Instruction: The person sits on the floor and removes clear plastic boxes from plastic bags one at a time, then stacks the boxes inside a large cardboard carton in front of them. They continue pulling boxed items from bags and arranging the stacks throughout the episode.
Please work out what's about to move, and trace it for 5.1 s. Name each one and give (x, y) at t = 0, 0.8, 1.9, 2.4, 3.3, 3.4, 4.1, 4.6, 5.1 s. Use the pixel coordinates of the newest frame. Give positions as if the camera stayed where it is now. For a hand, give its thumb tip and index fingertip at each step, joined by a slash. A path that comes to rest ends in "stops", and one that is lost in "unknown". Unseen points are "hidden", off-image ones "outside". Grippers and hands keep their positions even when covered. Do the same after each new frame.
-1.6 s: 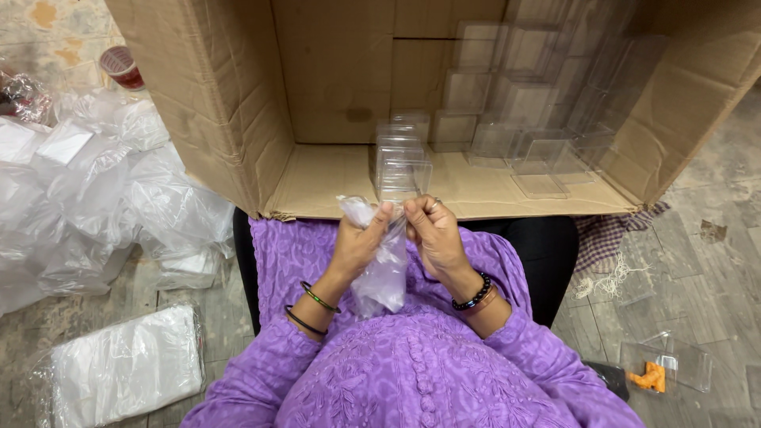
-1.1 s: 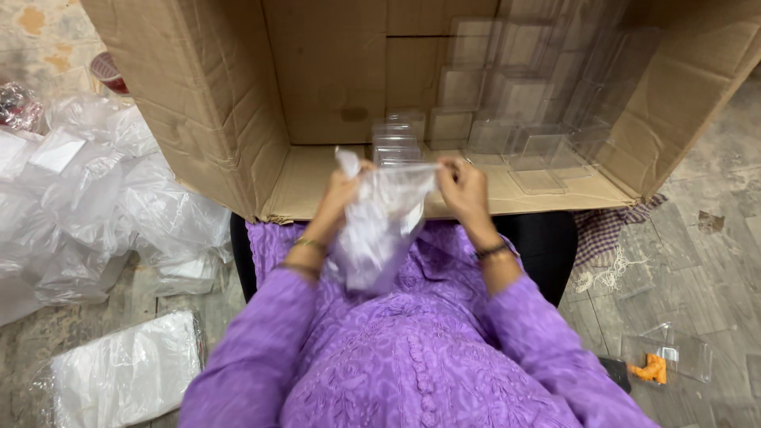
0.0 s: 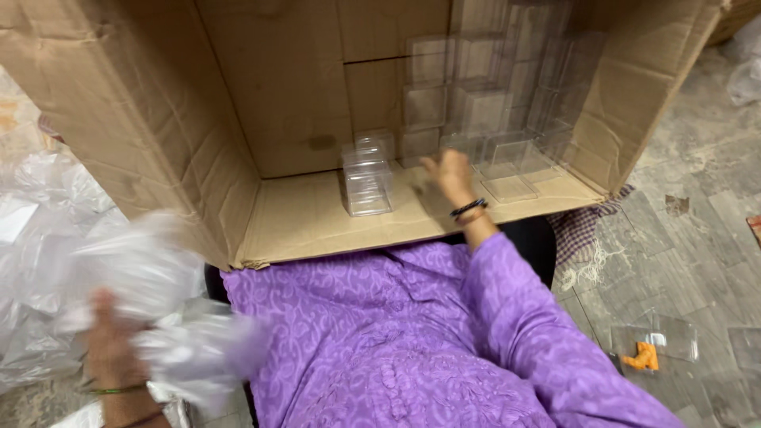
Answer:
bunch of thin plastic bags: (196, 351) (334, 267) (335, 279) (340, 284) (339, 289) (340, 285) (346, 271) (355, 278) (357, 280)
clear plastic box: hidden (364, 240) (361, 247) (365, 250) (373, 194) (366, 189) (370, 205) stops
left hand: (127, 312)/(130, 291) (367, 270)/(346, 206) (376, 276)/(354, 204) (383, 284)/(358, 207) (326, 225)/(347, 229) (317, 221)/(344, 223) (353, 236)/(350, 238) (358, 234)/(357, 243) (354, 234)/(356, 260)
right hand: (413, 163)/(427, 166) (374, 290)/(377, 280) (385, 286)/(391, 228) (387, 290)/(393, 233) (381, 220)/(377, 188) (381, 219)/(374, 191) (375, 233)/(370, 229) (378, 238)/(373, 237) (374, 242)/(374, 247)

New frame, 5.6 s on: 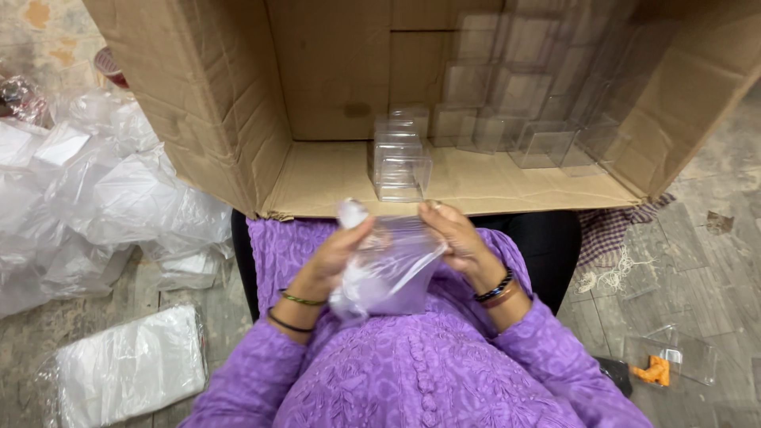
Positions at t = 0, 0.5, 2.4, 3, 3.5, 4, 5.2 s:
bunch of thin plastic bags: (360, 273) (375, 239) (167, 247) (338, 272) (375, 263) (365, 274) (359, 281)
thin plastic bag: (398, 264) (397, 190) hidden hidden hidden hidden hidden
clear plastic box: hidden hidden (451, 187) (346, 208) (395, 203) (383, 204) (386, 214)
left hand: (366, 215)/(378, 227) (378, 156)/(380, 161) (250, 224)/(167, 172) (292, 196)/(328, 180) (361, 197)/(382, 166) (366, 222)/(367, 166) (371, 197)/(385, 181)
right hand: (427, 205)/(425, 213) (428, 151)/(426, 171) (451, 208)/(449, 201) (469, 137)/(468, 122) (417, 202)/(423, 174) (391, 240)/(408, 181) (397, 258)/(401, 195)

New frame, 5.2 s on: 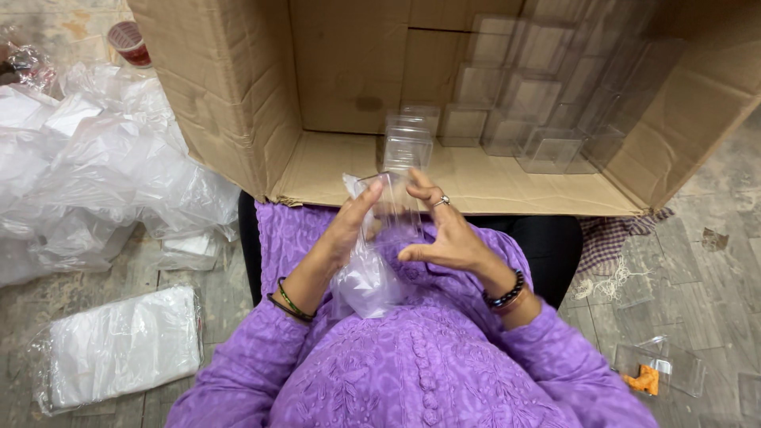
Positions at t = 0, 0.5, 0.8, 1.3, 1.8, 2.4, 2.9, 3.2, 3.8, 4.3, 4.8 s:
bunch of thin plastic bags: (363, 273) (357, 272) (353, 248) (375, 246) (380, 252) (341, 276) (383, 230) (376, 251) (301, 302) (240, 283) (179, 265)
thin plastic bag: hidden hidden hidden hidden hidden (413, 253) (412, 182) (405, 197) (313, 230) (160, 137) (160, 137)
clear plastic box: (395, 208) (413, 201) (405, 167) (414, 173) (414, 173) (414, 173) (414, 173) (411, 198) (312, 223) (164, 139) (164, 139)
left hand: (381, 190)/(394, 177) (377, 191)/(389, 206) (341, 172)/(368, 174) (386, 193)/(389, 188) (389, 191)/(391, 206) (366, 249)/(377, 240) (388, 152)/(385, 154) (374, 188)/(382, 185) (283, 237)/(300, 243) (138, 142)/(164, 175) (167, 215)/(162, 214)
right hand: (402, 253)/(410, 191) (410, 232)/(419, 179) (406, 193)/(409, 163) (415, 194)/(411, 188) (420, 197)/(417, 203) (446, 222)/(442, 213) (439, 153)/(438, 167) (435, 176)/(427, 182) (361, 208)/(359, 204) (417, 186)/(417, 185) (472, 74)/(479, 23)

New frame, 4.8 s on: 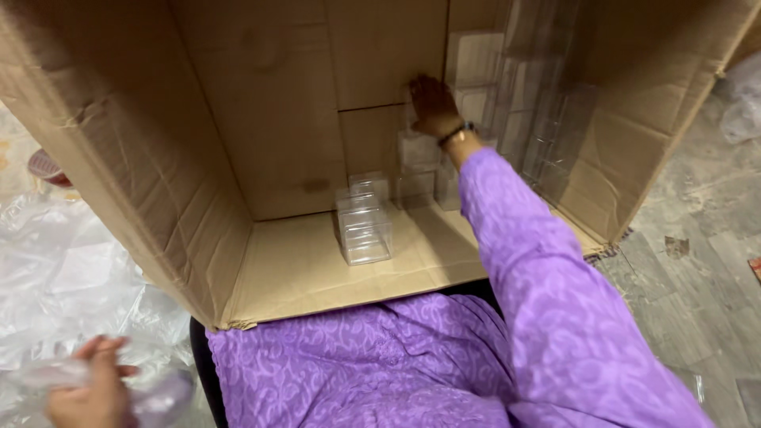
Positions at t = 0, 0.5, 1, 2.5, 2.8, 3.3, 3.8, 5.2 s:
bunch of thin plastic bags: (137, 392) (255, 335) (281, 324) (338, 280) (333, 283) (336, 285) (340, 282) (323, 311)
clear plastic box: (426, 107) (367, 252) (371, 259) (393, 259) stops
clear plastic box: (478, 57) (478, 57) (478, 57) (478, 57) (478, 57) (470, 58) (445, 218) hidden
left hand: (116, 341)/(111, 339) (340, 288)/(307, 248) (374, 280)/(354, 256) (344, 195)/(353, 208) (342, 197)/(351, 221) (347, 198)/(352, 225) (347, 198)/(355, 218) (377, 256)/(349, 203)
right hand: (411, 125)/(407, 80) (374, 258)/(370, 216) (413, 167)/(405, 126) (405, 169)/(420, 169) (441, 116)/(457, 106) (437, 64)/(470, 12) (428, 227)/(446, 187) (383, 273)/(394, 224)

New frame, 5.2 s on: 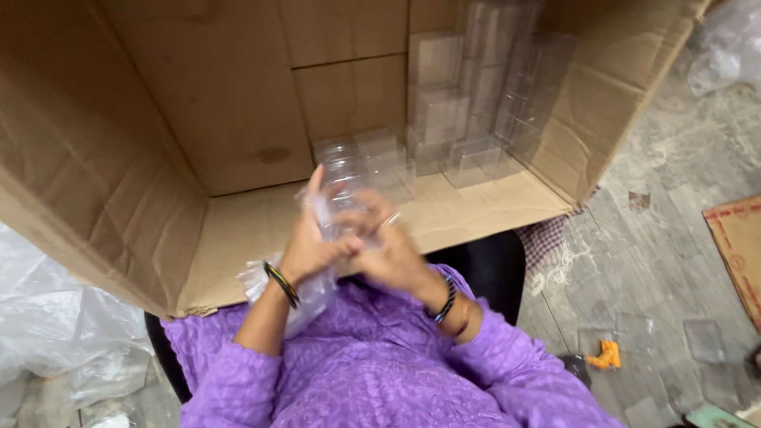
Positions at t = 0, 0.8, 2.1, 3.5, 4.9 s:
bunch of thin plastic bags: (291, 285) (297, 302) (301, 302) (301, 306) (300, 309)
clear plastic box: (345, 214) (295, 225) (301, 226) (299, 231) (294, 241)
clear plastic box: (473, 160) (467, 160) (398, 184) (398, 184) hidden
clear plastic box: (441, 114) (441, 114) (438, 112) (410, 207) hidden
left hand: (345, 226)/(312, 171) (271, 219)/(292, 201) (270, 216)/(298, 201) (270, 218)/(298, 204) (261, 234)/(294, 215)
right hand: (352, 243)/(360, 192) (444, 167)/(471, 128) (419, 119)/(446, 87) (434, 166)/(435, 129) (398, 151)/(438, 124)

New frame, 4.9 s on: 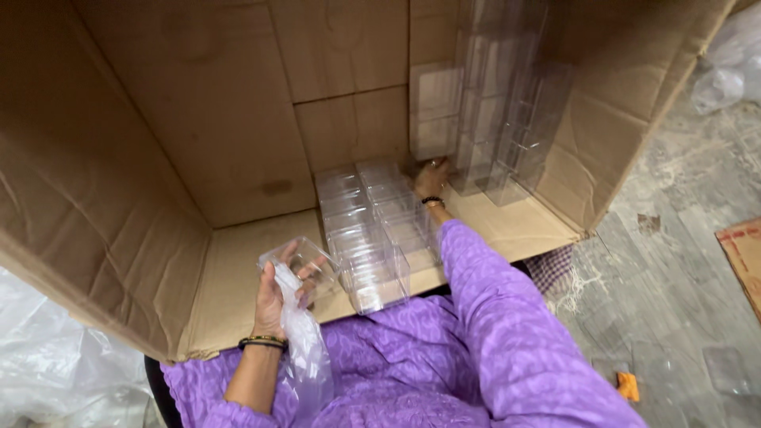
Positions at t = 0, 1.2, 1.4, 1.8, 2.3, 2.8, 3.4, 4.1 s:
bunch of thin plastic bags: (303, 339) (304, 308) (298, 316) (326, 363) (306, 379) (300, 389) (313, 393) (286, 285)
clear plastic box: (297, 269) (293, 236) (283, 245) (359, 308) (348, 303) (351, 314) (370, 343) (469, 251)
left hand: (264, 263)/(297, 242) (258, 227)/(287, 208) (240, 243)/(279, 215) (310, 319)/(341, 250) (354, 335)/(332, 253) (367, 360)/(342, 269) (340, 313)/(370, 299) (405, 257)/(388, 232)
right hand: (401, 173)/(440, 146) (404, 252)/(448, 208) (446, 248)/(471, 214) (384, 269)/(393, 244) (368, 346)/(371, 285) (371, 359)/(374, 296) (379, 388)/(369, 319) (473, 280)/(504, 236)

